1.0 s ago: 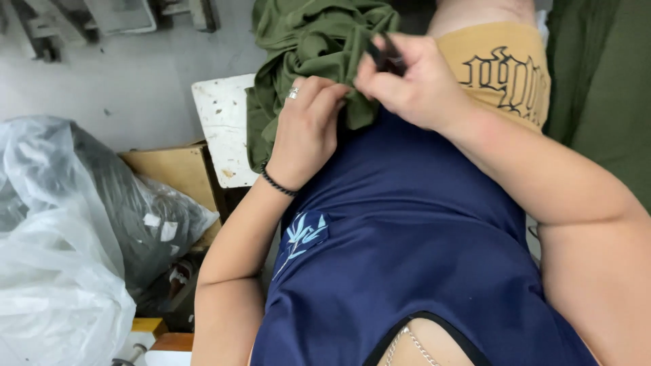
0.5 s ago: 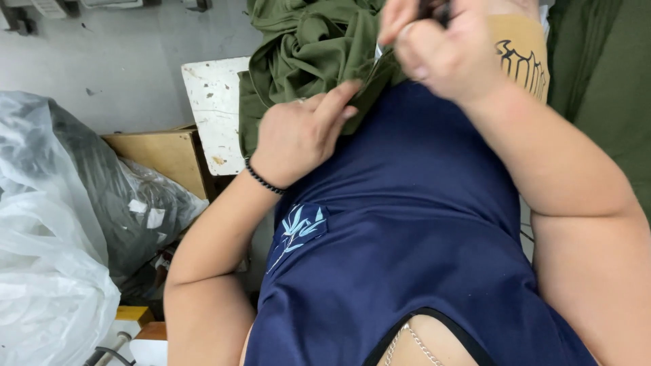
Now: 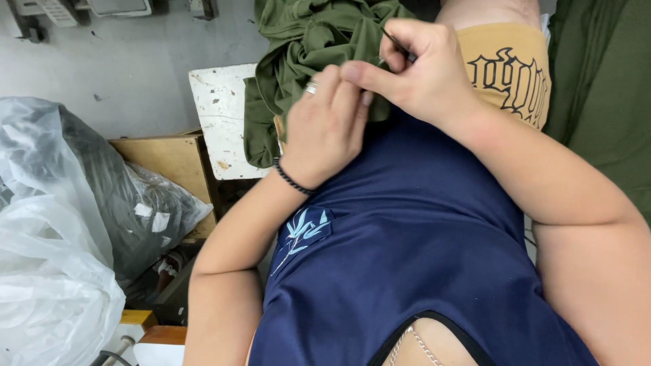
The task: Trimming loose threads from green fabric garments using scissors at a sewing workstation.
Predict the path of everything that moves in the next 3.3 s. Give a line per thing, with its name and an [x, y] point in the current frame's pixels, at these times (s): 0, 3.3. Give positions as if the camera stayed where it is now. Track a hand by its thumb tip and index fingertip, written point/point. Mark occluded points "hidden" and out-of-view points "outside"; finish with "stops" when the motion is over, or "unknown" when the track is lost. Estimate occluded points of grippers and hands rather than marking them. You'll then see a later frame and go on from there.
black thread snips: [401, 49] outside
left hand: [367, 92]/[357, 83] [322, 102]/[320, 98]
right hand: [345, 69]/[404, 70] outside

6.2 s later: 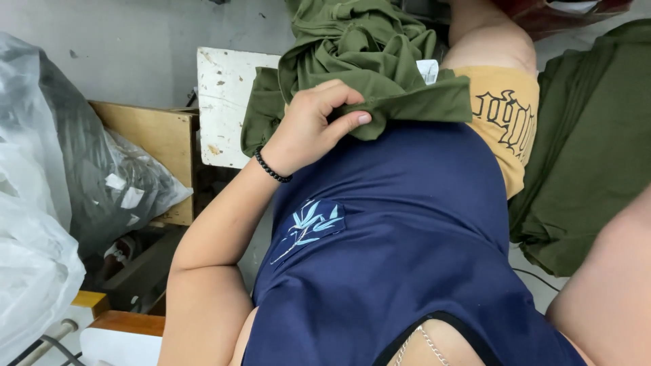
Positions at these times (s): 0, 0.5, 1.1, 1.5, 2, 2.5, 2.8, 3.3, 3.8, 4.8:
olive green garment: [361, 63] [368, 60] [368, 66] [409, 59] [373, 57] [379, 56] [382, 56] [385, 55] [373, 60] [385, 54]
black thread snips: hidden hidden [552, 40] [622, 23] [502, 69] [401, 108] [403, 108] [403, 116] [435, 61] [424, 103]
left hand: [368, 117]/[363, 110] [389, 123]/[382, 114] [352, 92]/[360, 80] [327, 59]/[334, 49] [353, 89]/[358, 82] [362, 101]/[370, 90] [363, 105]/[368, 94] [369, 106]/[375, 94] [344, 103]/[351, 99] [381, 99]/[383, 93]

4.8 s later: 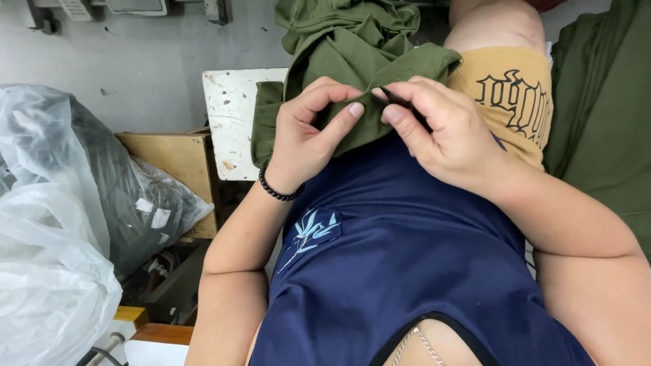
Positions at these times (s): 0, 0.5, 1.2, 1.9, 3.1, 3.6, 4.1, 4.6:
black thread snips: [402, 105] [397, 110] [458, 65] [416, 102] [425, 57] [389, 104] [402, 65] [396, 101]
left hand: [358, 106]/[360, 99] [358, 109]/[360, 99] [367, 112]/[367, 110] [378, 119]/[379, 104] [335, 114]/[327, 119] [334, 107]/[330, 115] [342, 108]/[336, 117] [343, 107]/[340, 112]
right hand: [391, 109]/[382, 90] [385, 118]/[378, 94] [464, 18]/[435, 51] [398, 115]/[397, 116] [406, 64]/[394, 58] [378, 101]/[369, 92] [382, 87]/[378, 91] [389, 96]/[385, 86]

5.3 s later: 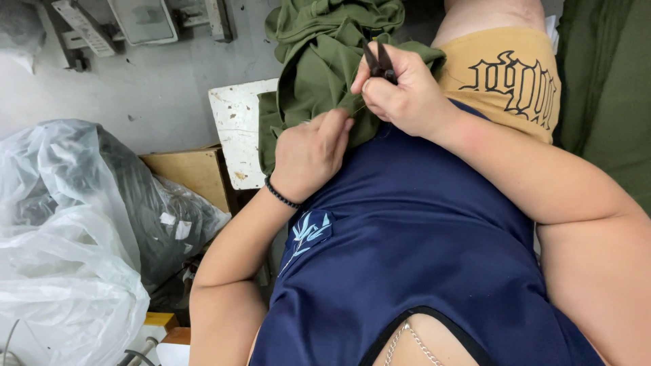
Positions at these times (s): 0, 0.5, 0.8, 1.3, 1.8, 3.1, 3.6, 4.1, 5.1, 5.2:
olive green garment: [331, 63] [328, 70] [328, 58] [321, 64] [325, 67] [334, 73] [299, 73] [315, 73] [320, 74] [313, 73]
black thread snips: [380, 63] [381, 64] [365, 97] [377, 59] [391, 32] hidden [364, 85] [350, 114] [360, 113] [391, 97]
left hand: [349, 124]/[342, 122] [318, 143]/[304, 156] [323, 107]/[321, 102] [348, 111]/[342, 103] [323, 116]/[315, 126] [288, 131]/[291, 119] [315, 121]/[317, 115] [314, 123]/[316, 115] [325, 121]/[329, 116] [331, 122]/[334, 118]
right hand: [369, 85]/[363, 87] [369, 88]/[363, 92] [341, 100]/[366, 102] [351, 38]/[393, 65] [366, 15]/[406, 46] unknown

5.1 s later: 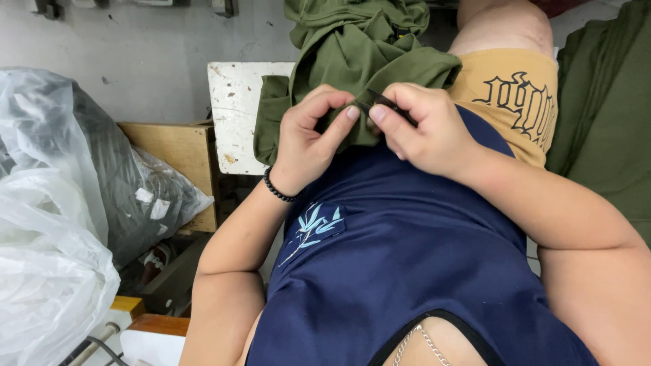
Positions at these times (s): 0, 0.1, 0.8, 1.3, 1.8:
olive green garment: [358, 59] [349, 57] [350, 60] [352, 59] [346, 51]
black thread snips: [392, 106] [427, 95] [406, 105] [409, 93] [405, 59]
left hand: [354, 109]/[359, 104] [360, 112]/[362, 107] [373, 117]/[364, 114] [373, 122]/[378, 108] [356, 110]/[365, 106]
right hand: [380, 103]/[378, 116] [409, 75]/[399, 86] [385, 121]/[382, 111] [389, 113]/[393, 115] [383, 74]/[386, 75]

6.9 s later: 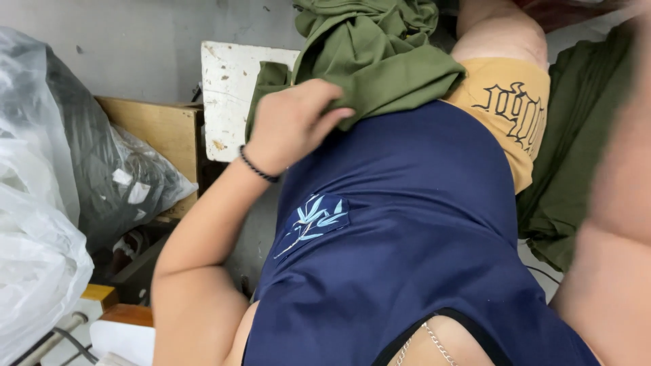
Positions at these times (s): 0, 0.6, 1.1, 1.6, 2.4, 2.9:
black thread snips: hidden hidden hidden [471, 77] [462, 66] hidden
left hand: [348, 113]/[339, 99] [370, 129]/[360, 126] [371, 118]/[371, 96] [358, 103]/[364, 94] [396, 115]/[405, 108] [396, 117]/[398, 83]

